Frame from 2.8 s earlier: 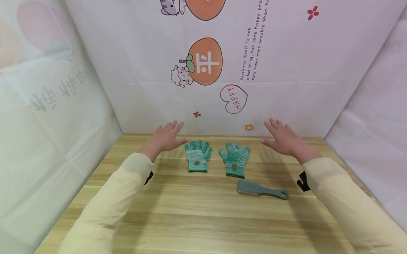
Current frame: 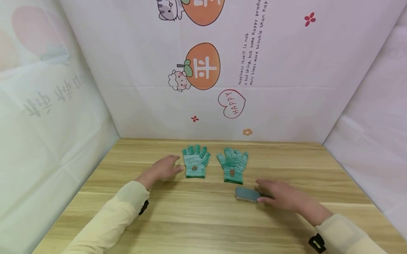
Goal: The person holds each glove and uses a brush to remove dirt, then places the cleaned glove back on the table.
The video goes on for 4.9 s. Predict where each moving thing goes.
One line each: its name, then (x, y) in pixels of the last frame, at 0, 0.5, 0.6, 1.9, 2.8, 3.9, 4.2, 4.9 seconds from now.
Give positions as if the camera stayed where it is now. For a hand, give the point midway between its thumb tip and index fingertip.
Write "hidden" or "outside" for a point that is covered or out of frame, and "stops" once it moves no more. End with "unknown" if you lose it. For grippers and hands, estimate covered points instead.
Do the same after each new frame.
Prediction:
left hand: (185, 163) (185, 162) (185, 162) (188, 162) (190, 162) stops
right hand: (260, 190) (261, 196) stops

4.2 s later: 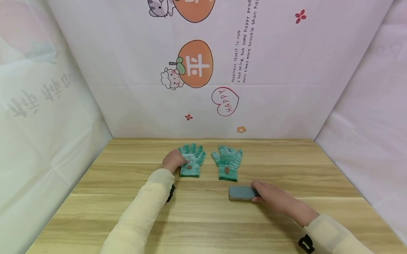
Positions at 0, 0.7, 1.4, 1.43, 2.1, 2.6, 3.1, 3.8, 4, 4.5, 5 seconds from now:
green knit glove: (191, 160) (191, 160) (189, 162) (188, 162) (183, 161) (185, 162) (187, 166) (195, 170) (198, 171) (202, 175) (203, 176)
gray-blue cleaning brush: (251, 193) (250, 192) (249, 189) (249, 189) (248, 180) (247, 177) (244, 172) (235, 170) (228, 169) (216, 172) (213, 175)
left hand: (189, 161) (187, 159) (184, 159) (184, 159) (181, 157) (184, 158) (188, 161) (196, 165) (199, 165) stops
right hand: (256, 195) (256, 194) (255, 192) (255, 191) (255, 184) (254, 183) (251, 180) (243, 177) (236, 177) (224, 178) (220, 181)

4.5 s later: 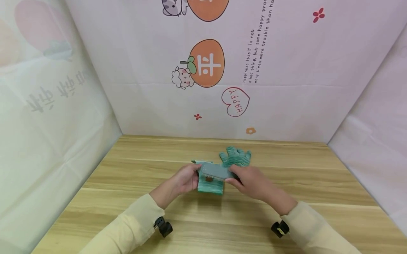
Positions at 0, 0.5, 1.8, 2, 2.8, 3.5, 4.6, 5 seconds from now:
right hand: (233, 180) (228, 183) (237, 185) (234, 183) (231, 183) (223, 181) (228, 185) (230, 187)

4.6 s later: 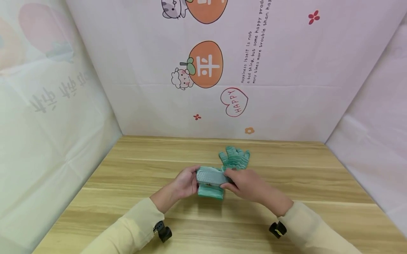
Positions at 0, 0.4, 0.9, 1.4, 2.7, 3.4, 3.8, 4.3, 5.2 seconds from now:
gray-blue cleaning brush: (221, 179) (224, 180) (231, 179) (217, 177) (219, 176) (225, 178) (215, 177) (225, 177) (220, 178)
right hand: (228, 183) (230, 185) (237, 184) (224, 183) (225, 182) (232, 184) (222, 182) (230, 183) (226, 182)

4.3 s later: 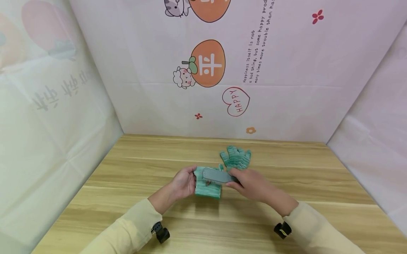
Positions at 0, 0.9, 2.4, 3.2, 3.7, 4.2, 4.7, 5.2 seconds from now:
right hand: (231, 183) (227, 182) (236, 184) (228, 183) (240, 186) (229, 181) (235, 184) (239, 181)

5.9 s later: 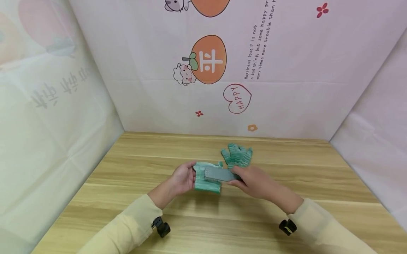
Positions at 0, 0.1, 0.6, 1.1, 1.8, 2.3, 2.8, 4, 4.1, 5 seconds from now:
gray-blue cleaning brush: (228, 175) (232, 176) (232, 173) (228, 175) (231, 171) (228, 175) (237, 173) (237, 177) (238, 177) (228, 175)
right hand: (235, 181) (238, 182) (239, 179) (234, 181) (238, 178) (235, 181) (244, 181) (244, 185) (245, 185) (235, 181)

